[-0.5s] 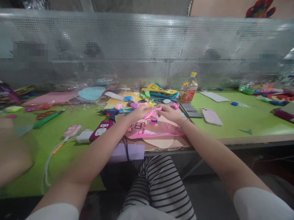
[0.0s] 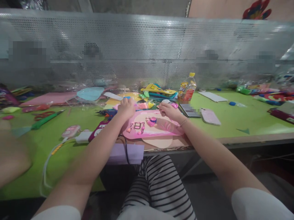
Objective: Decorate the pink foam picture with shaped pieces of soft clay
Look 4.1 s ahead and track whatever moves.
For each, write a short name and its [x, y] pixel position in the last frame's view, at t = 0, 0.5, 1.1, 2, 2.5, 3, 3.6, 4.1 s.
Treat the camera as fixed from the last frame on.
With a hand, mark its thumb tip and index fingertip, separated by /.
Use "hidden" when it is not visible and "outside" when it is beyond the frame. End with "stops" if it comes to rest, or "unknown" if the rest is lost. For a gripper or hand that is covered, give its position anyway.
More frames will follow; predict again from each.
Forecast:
small piece of pink clay: hidden hidden hidden [153, 104] hidden hidden [144, 102] [143, 105]
left hand: [135, 107]/[132, 101] [134, 113]/[135, 110] [141, 103]/[142, 102] [150, 104]/[151, 106] [132, 101]/[147, 102] [137, 101]/[145, 100] [144, 100]/[146, 102] [145, 100]/[145, 107]
right hand: [157, 106]/[162, 110] [172, 92]/[178, 100] [187, 104]/[188, 103] [159, 106]/[156, 106] [142, 118]/[132, 110] [137, 115]/[133, 101] [150, 109]/[146, 103] [149, 114]/[143, 106]

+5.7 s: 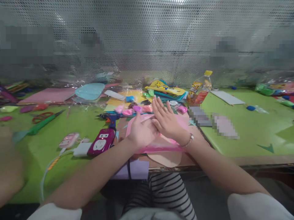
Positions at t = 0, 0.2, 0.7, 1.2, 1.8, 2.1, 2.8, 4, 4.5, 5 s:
small piece of pink clay: hidden hidden hidden hidden [138, 108] [137, 118] [137, 122] [137, 124] stops
left hand: [141, 111]/[158, 112] [145, 112]/[161, 114] [140, 109]/[160, 112] [145, 113]/[160, 114] [124, 89]/[137, 98] [134, 109]/[137, 112] [131, 120]/[134, 122] unknown
right hand: [148, 126]/[147, 106] [148, 127]/[145, 108] [149, 125]/[148, 107] [145, 133]/[138, 115] [138, 110]/[138, 112] [139, 123]/[136, 125] [143, 127]/[137, 125] [144, 128]/[137, 127] [137, 131]/[132, 125] [190, 109]/[186, 111]

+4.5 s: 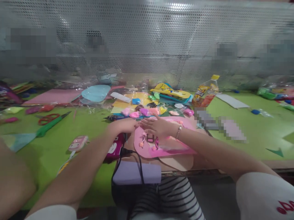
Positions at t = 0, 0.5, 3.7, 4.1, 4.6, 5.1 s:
pink foam picture: [165, 139] [165, 139] [158, 109] [73, 125] [74, 130] [78, 128]
left hand: [133, 129]/[135, 132] [134, 127]/[139, 130] [53, 168]/[62, 156] outside outside [16, 202]/outside
right hand: [146, 133]/[140, 127] [199, 112]/[195, 113] [176, 113]/[170, 108] [95, 123]/[88, 115] [88, 119]/[88, 121] [91, 117]/[92, 117]

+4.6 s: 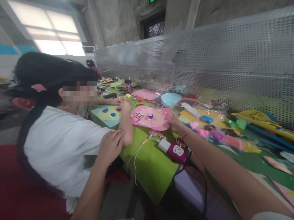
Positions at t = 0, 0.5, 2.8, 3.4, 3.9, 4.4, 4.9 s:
pink foam picture: [151, 118] [153, 118] [249, 198] [267, 204] [264, 200] [271, 198] [271, 198]
left hand: [123, 139]/[125, 132] [128, 141]/[119, 133] [200, 134]/[199, 132] [227, 170]/[227, 171] outside/[259, 216] [227, 159]/[212, 148] [219, 159]/[208, 147]
right hand: [164, 115]/[163, 116] [166, 114]/[166, 114] outside [268, 159]/[269, 161] [266, 156]/[265, 152] [246, 159]/[230, 154] [235, 164]/[230, 166]

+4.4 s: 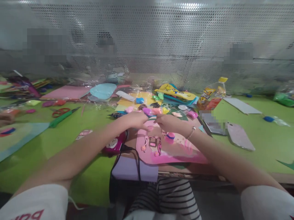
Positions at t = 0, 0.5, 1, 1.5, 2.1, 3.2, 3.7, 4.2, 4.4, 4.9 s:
left hand: [150, 131]/[142, 126] [149, 132]/[141, 127] [149, 132]/[141, 127] [149, 131]/[141, 127] [149, 131]/[141, 126] [145, 132]/[148, 133] [147, 135]/[143, 130] [151, 132]/[150, 127] stops
right hand: [161, 123]/[154, 125] [157, 131]/[156, 133] [157, 129]/[152, 130] [158, 128]/[150, 127] [159, 126]/[153, 125] [156, 118]/[152, 119] [155, 120]/[151, 114] [154, 117]/[155, 121] [154, 119]/[154, 123] [153, 122]/[154, 127]

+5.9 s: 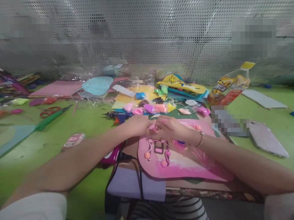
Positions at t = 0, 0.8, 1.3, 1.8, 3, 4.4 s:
left hand: [155, 133]/[151, 128] [154, 132]/[150, 128] [153, 131]/[151, 128] [154, 132]/[150, 128] [149, 132]/[146, 134] [149, 132]/[147, 134]
right hand: [157, 125]/[159, 131] [157, 127]/[158, 133] [157, 127]/[155, 132] [157, 126]/[157, 133] [162, 131]/[156, 131] [160, 130]/[158, 133]

